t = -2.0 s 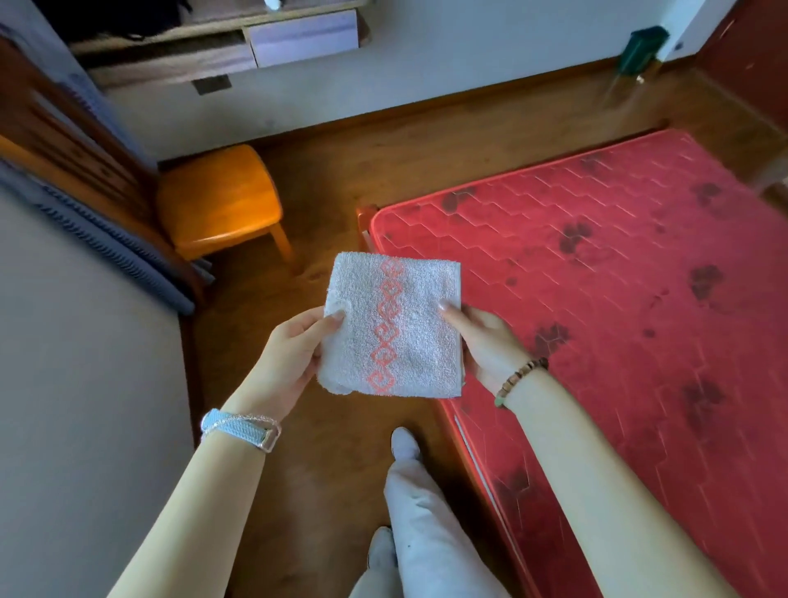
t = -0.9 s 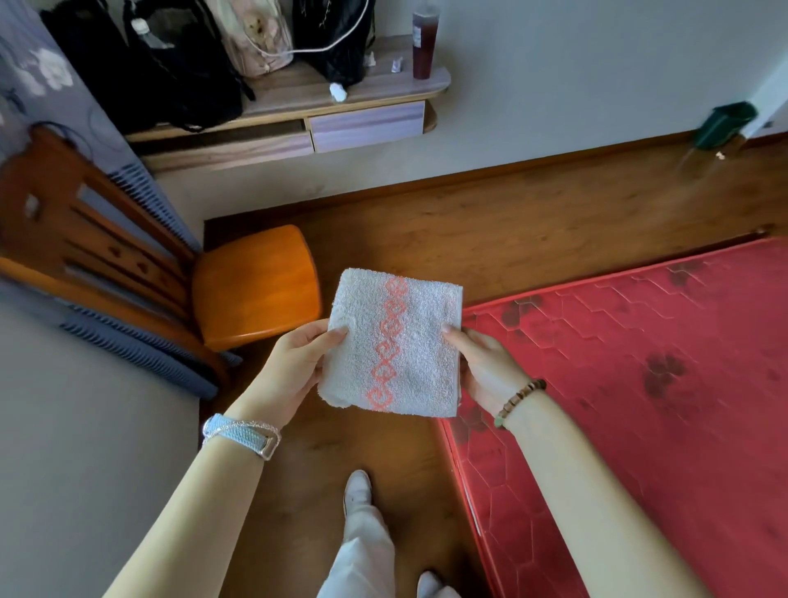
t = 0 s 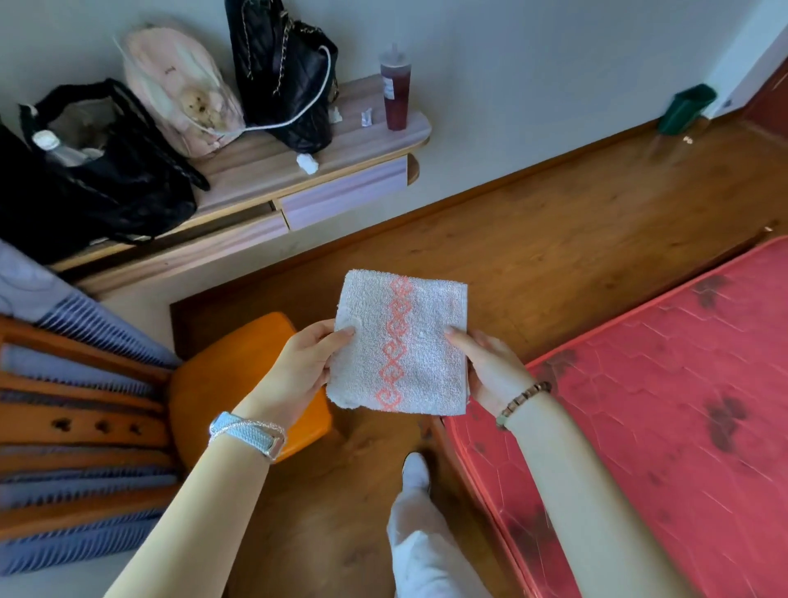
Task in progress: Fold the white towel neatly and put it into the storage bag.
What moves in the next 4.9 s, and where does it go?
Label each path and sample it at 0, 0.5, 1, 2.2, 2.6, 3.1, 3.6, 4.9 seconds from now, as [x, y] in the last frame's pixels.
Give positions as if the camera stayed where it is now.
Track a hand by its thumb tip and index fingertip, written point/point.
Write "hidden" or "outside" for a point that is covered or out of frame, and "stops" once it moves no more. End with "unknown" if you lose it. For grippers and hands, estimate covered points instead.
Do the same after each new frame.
folded white towel with pink pattern: [399, 343] [422, 242] [474, 191] [611, 111] [696, 81] [761, 64] [785, 34] outside
left hand: [351, 328]/[356, 327] [387, 225]/[387, 230] [450, 167]/[447, 173] [599, 83]/[599, 96] [685, 53]/[682, 66] [751, 38]/[746, 52] [780, 5]/[774, 20] outside
right hand: [442, 328]/[434, 327] [459, 228]/[450, 236] [510, 188]/[502, 194] [649, 114]/[637, 121] [737, 87]/[724, 91] outside outside outside

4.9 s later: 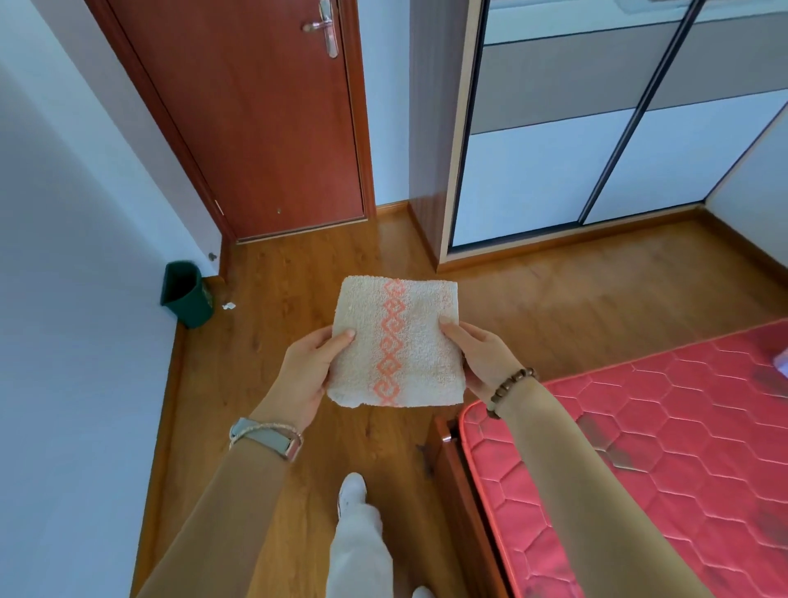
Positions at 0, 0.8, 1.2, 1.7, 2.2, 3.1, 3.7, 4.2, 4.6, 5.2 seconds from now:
folded white towel with pink pattern: [395, 342] [379, 212] [426, 183] [512, 149] [572, 156] [642, 130] [689, 148] [787, 146] outside outside
left hand: [353, 331]/[356, 328] [351, 196]/[353, 203] [404, 165]/[406, 171] [496, 130]/[495, 138] [561, 134]/[563, 137] [638, 110]/[640, 119] [685, 129]/[686, 139] [781, 122]/[782, 131] outside outside
right hand: [440, 323]/[432, 326] [410, 201]/[409, 207] [455, 175]/[451, 183] [542, 146]/[536, 154] [602, 161]/[592, 170] [667, 135]/[658, 139] [717, 153]/[707, 158] outside outside outside

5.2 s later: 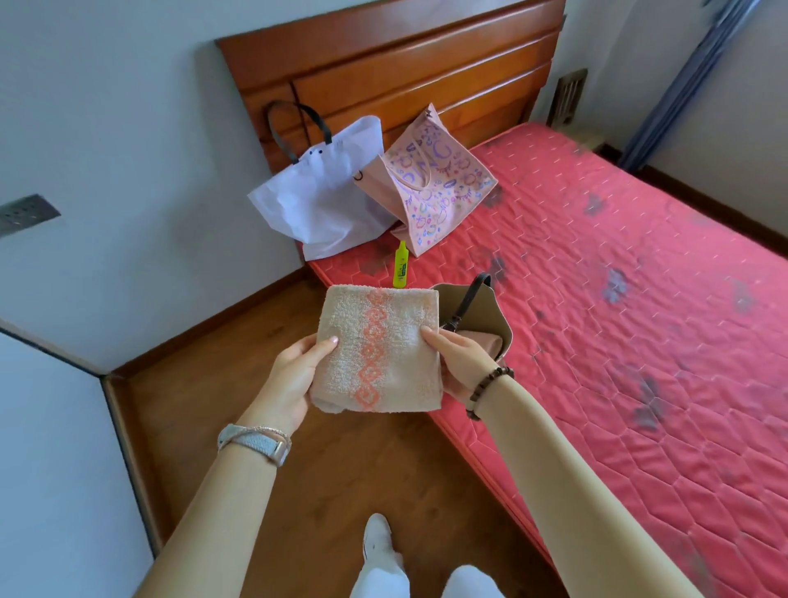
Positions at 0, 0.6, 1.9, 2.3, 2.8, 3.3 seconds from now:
folded white towel with pink pattern: [378, 349] [402, 306] [434, 291] [439, 307] [436, 319] [438, 314]
left hand: [335, 339]/[335, 334] [378, 294]/[384, 310] [432, 290]/[426, 283] [437, 307]/[433, 299] [434, 318]/[428, 313] [430, 311]/[432, 297]
right hand: [421, 330]/[410, 333] [438, 286]/[426, 290] [525, 320]/[513, 321] [502, 324]/[494, 324] [479, 343]/[472, 341] [484, 345]/[479, 343]

